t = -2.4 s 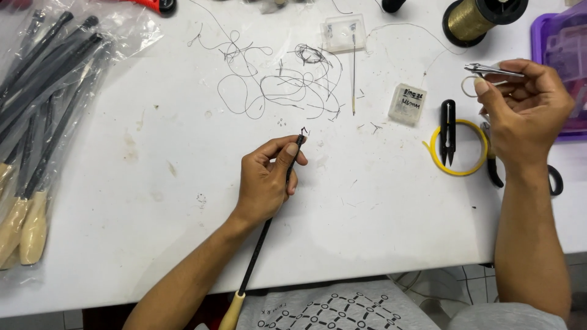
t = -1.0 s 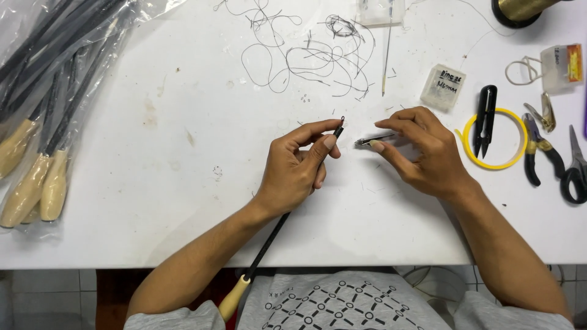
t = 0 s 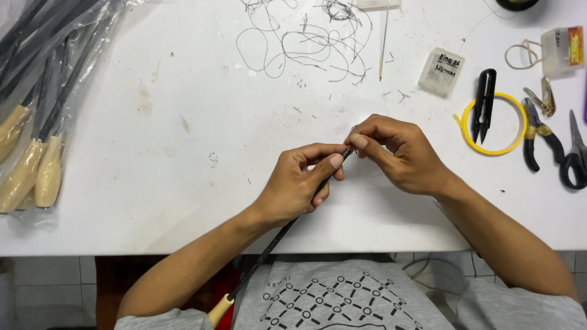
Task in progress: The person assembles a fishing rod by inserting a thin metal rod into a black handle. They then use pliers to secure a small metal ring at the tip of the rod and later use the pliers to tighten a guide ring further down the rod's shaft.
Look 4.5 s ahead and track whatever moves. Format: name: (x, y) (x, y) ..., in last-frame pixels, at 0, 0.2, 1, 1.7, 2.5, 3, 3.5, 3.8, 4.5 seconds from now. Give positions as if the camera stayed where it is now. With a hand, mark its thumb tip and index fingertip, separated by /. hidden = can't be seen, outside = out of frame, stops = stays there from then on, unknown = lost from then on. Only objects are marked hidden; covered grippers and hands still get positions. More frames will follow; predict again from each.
black telescopic fishing rod with wooden handle: (286, 229) (282, 239) (304, 225) (306, 228) (305, 232) (309, 235) (302, 232) stops
left hand: (337, 156)/(349, 152) (330, 165)/(342, 159) (321, 200)/(335, 179) (322, 205)/(340, 186) (324, 207)/(341, 188) (330, 215)/(354, 173) (326, 211)/(353, 172) (324, 207)/(348, 167) (319, 209)/(328, 177)
right hand: (356, 138)/(343, 142) (360, 138)/(344, 143) (525, 22)/(515, 42) (502, 40)/(489, 55) (421, 98)/(415, 112) (428, 97)/(420, 110) (385, 138)/(383, 152) (374, 143)/(368, 157) (359, 156)/(355, 167)

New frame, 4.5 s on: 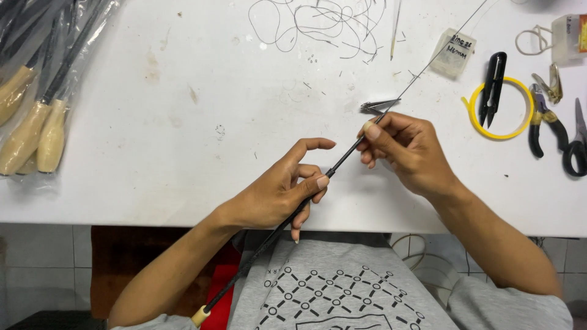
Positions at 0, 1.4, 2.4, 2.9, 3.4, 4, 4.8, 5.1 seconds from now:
black telescopic fishing rod with wooden handle: (305, 202) (290, 201) (298, 197) (312, 188) (321, 194) (317, 180) (266, 157) (260, 141)
silver nail clipper: (379, 106) (379, 106) (379, 106) (379, 106) (379, 106) (373, 103) (366, 99) (362, 98)
left hand: (328, 178)/(337, 150) (280, 214)/(303, 187) (316, 175)/(329, 159) (328, 165)/(338, 160) (337, 175)/(341, 167) (340, 123)/(338, 125) (274, 102)/(290, 102) (270, 86)/(286, 90)
right hand: (369, 130)/(364, 142) (428, 21)/(427, 46) (355, 125)/(355, 136) (362, 111)/(355, 120) (376, 103)/(368, 112) (356, 101)/(349, 109) (370, 111)/(377, 93) (368, 109)/(367, 92)

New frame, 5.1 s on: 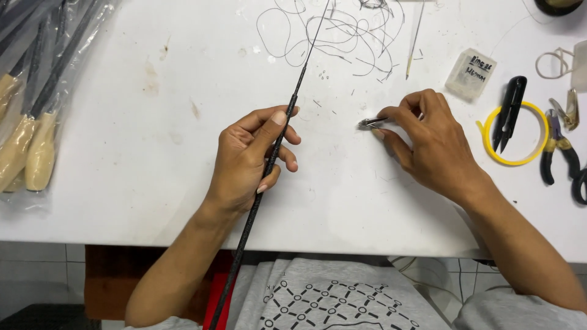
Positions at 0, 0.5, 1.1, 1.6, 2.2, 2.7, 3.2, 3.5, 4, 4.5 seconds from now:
black telescopic fishing rod with wooden handle: (269, 171) (274, 151) (276, 144) stops
silver nail clipper: (375, 122) (356, 76) (347, 61) (340, 64) (340, 63) (339, 63) (338, 61) (337, 63) (339, 63) (353, 48)
left hand: (282, 115)/(298, 115) (295, 87)/(309, 90) (295, 86)/(307, 86) (291, 89)/(305, 89) stops
right hand: (381, 132)/(381, 115) (369, 81)/(369, 85) (346, 80)/(357, 61) (342, 83)/(351, 66) (343, 82)/(351, 63) (340, 81)/(348, 64) (337, 81)/(349, 62) (337, 82)/(347, 63) (343, 78)/(350, 62) (357, 63)/(367, 45)

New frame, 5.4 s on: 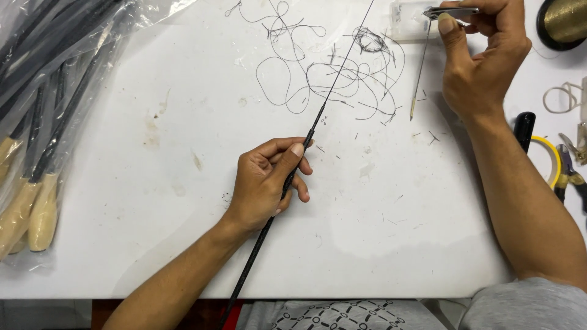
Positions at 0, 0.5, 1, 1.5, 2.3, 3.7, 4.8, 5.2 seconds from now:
black telescopic fishing rod with wooden handle: (283, 194) (283, 195) (283, 196) (297, 209) (338, 257) (338, 253) (356, 252) (354, 254)
silver nail clipper: (449, 12) (447, 15) (448, 15) (480, 11) (456, 213) (427, 216) (419, 243) (414, 241)
left hand: (299, 148)/(312, 146) (300, 148)/(313, 146) (301, 148)/(314, 146) (316, 160)/(330, 152) (359, 213)/(375, 203) (358, 215)/(369, 206) (377, 229)/(382, 225) (376, 231)/(380, 225)
right hand: (446, 11)/(463, 11) (442, 13)/(459, 12) (444, 15)/(461, 12) (474, 12)/(504, 17) (458, 228)/(488, 217) (430, 232)/(455, 217) (417, 252)/(441, 241) (415, 250)/(442, 248)

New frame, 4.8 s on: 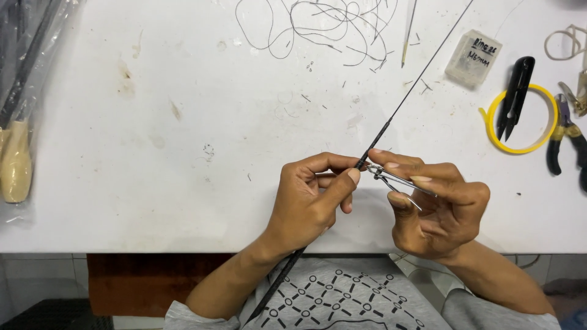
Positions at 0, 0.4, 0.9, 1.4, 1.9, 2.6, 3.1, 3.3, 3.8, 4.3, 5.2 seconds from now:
right hand: (398, 193)/(420, 176) (396, 192)/(421, 182) (396, 191)/(419, 185) (394, 189)/(419, 184) (394, 191)/(419, 183) (392, 193)/(419, 182) (391, 191)/(419, 182) (391, 193)/(418, 181) (391, 193)/(417, 181) (389, 191)/(417, 180) (402, 198)/(439, 179)

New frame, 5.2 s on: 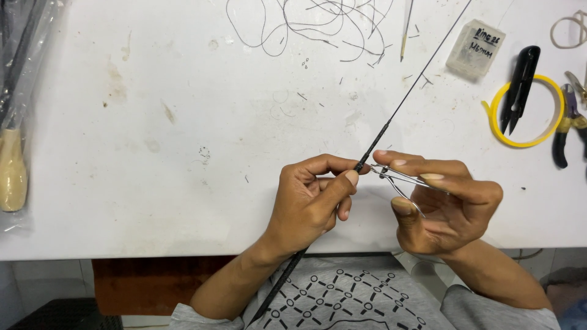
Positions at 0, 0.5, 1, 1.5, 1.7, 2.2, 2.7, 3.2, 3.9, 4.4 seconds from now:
silver nail clipper: (405, 180) (398, 179) stops
right hand: (401, 199)/(440, 180) (394, 198)/(430, 177) (392, 194)/(426, 180) (393, 192)/(425, 175) (393, 192)/(424, 177) (391, 192)/(424, 177) (394, 192)/(421, 177) stops

